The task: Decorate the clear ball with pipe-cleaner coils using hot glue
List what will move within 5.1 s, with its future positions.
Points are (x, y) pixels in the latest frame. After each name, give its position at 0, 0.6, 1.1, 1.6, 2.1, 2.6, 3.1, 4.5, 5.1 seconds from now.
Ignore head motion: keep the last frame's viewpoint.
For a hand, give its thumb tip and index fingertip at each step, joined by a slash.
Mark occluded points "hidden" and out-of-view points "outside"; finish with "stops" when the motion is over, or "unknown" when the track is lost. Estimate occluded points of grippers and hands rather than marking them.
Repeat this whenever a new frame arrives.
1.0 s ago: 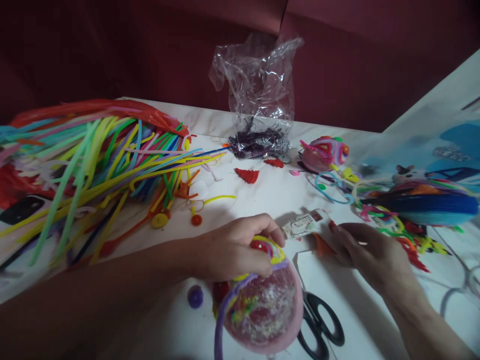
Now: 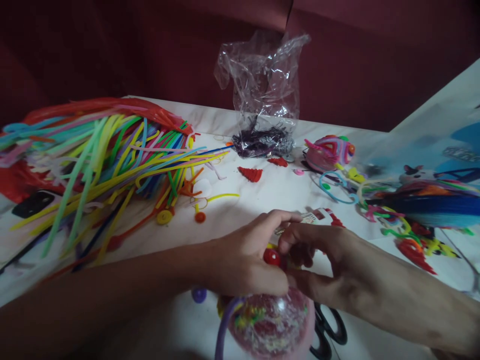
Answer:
clear ball decorated with pipe-cleaner coils: (270, 308) (271, 311) (275, 313) (277, 317) (279, 315) stops
purple pipe cleaner: (228, 313) (225, 318) (226, 339) (229, 340) (237, 321) (239, 326) (242, 328) (257, 318) (252, 317)
left hand: (290, 290)/(310, 228) (282, 287)/(295, 237) (273, 300)/(290, 255) (281, 297)/(293, 252) (268, 301)/(282, 253) (269, 300)/(282, 256) (274, 299)/(285, 253) (272, 306)/(285, 258) (270, 307)/(288, 261)
right hand: (292, 271)/(286, 270) (296, 270)/(287, 265) (303, 271)/(292, 275) (298, 278)/(290, 275) (291, 277)/(297, 276) (296, 278)/(296, 275) (297, 276)/(292, 268) (300, 281)/(292, 273) (299, 282)/(292, 273)

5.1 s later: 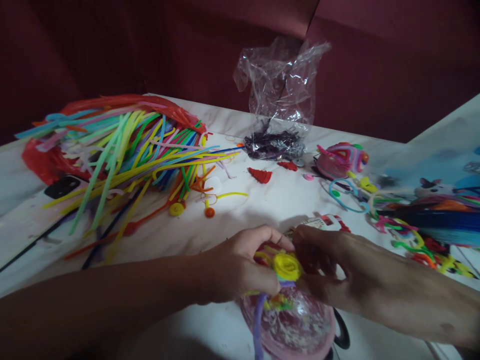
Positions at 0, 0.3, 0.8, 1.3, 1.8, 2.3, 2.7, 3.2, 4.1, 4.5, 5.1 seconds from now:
clear ball decorated with pipe-cleaner coils: (289, 307) (291, 307) (293, 310) (294, 312) (294, 310) (293, 311) (296, 311) (297, 313) (299, 318) (300, 321) (303, 317)
purple pipe cleaner: (260, 305) (264, 306) (271, 307) (272, 307) (270, 305) (270, 304) (271, 302) (269, 302) (270, 304) (272, 309) (273, 344)
left hand: (279, 295)/(297, 257) (284, 297)/(296, 255) (290, 296)/(298, 255) (291, 295)/(297, 252) (289, 290)/(295, 252) (290, 289)/(295, 251) (288, 295)/(297, 254) (294, 290)/(299, 252) (295, 292)/(297, 255) (295, 295)/(295, 257) (273, 292)/(277, 269)

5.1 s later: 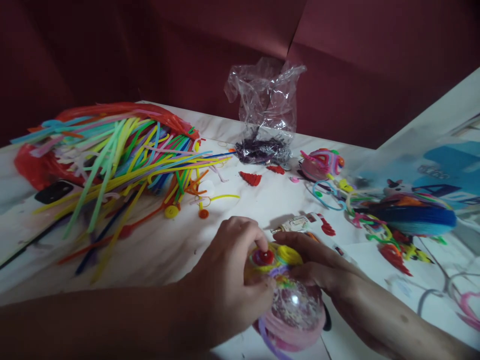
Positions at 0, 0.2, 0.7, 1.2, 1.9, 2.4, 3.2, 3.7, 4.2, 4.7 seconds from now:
clear ball decorated with pipe-cleaner coils: (287, 297) (288, 299) (287, 302) (287, 302) (285, 302) (286, 303) (289, 299) (299, 306) (314, 320) (315, 324)
purple pipe cleaner: (262, 322) (269, 280) (260, 291) (258, 290) (263, 283) (262, 284) (262, 278) (270, 280) (285, 296) (290, 302)
left hand: (261, 278)/(264, 258) (255, 286)/(257, 291) (260, 297)/(249, 306) (256, 291)/(250, 302) (264, 278)/(245, 284) (264, 278)/(247, 274) (260, 271)/(256, 263) (266, 275)/(261, 265) (287, 291)/(291, 276) (286, 297)/(294, 290)
right hand: (292, 267)/(274, 240) (293, 270)/(277, 240) (293, 276)/(275, 244) (297, 275)/(279, 245) (297, 273)/(281, 245) (297, 273)/(282, 246) (327, 281)/(299, 249) (335, 297)/(308, 260) (330, 303)/(304, 275) (328, 303)/(301, 279)

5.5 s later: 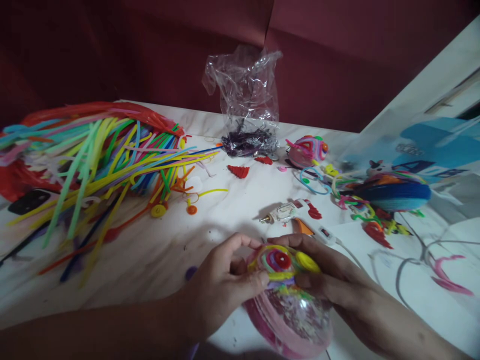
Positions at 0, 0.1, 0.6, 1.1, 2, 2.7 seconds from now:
clear ball decorated with pipe-cleaner coils: (288, 300) (287, 298) (267, 276) (247, 261) (240, 264) (240, 261)
black-handled scissors: (317, 298) (317, 298) (317, 298) (317, 298) (289, 282) (293, 277)
purple pipe cleaner: (271, 285) (270, 283) (256, 272) (242, 255) (203, 277) (204, 273)
left hand: (270, 278)/(263, 254) (268, 275)/(263, 254) (256, 269)/(259, 232) (247, 243)/(243, 224) (241, 255)/(255, 231) (245, 249)/(252, 228)
right hand: (294, 275)/(277, 250) (296, 268)/(277, 244) (308, 215)/(273, 215) (279, 201)/(255, 205) (303, 284)/(291, 262) (332, 243)/(324, 234)

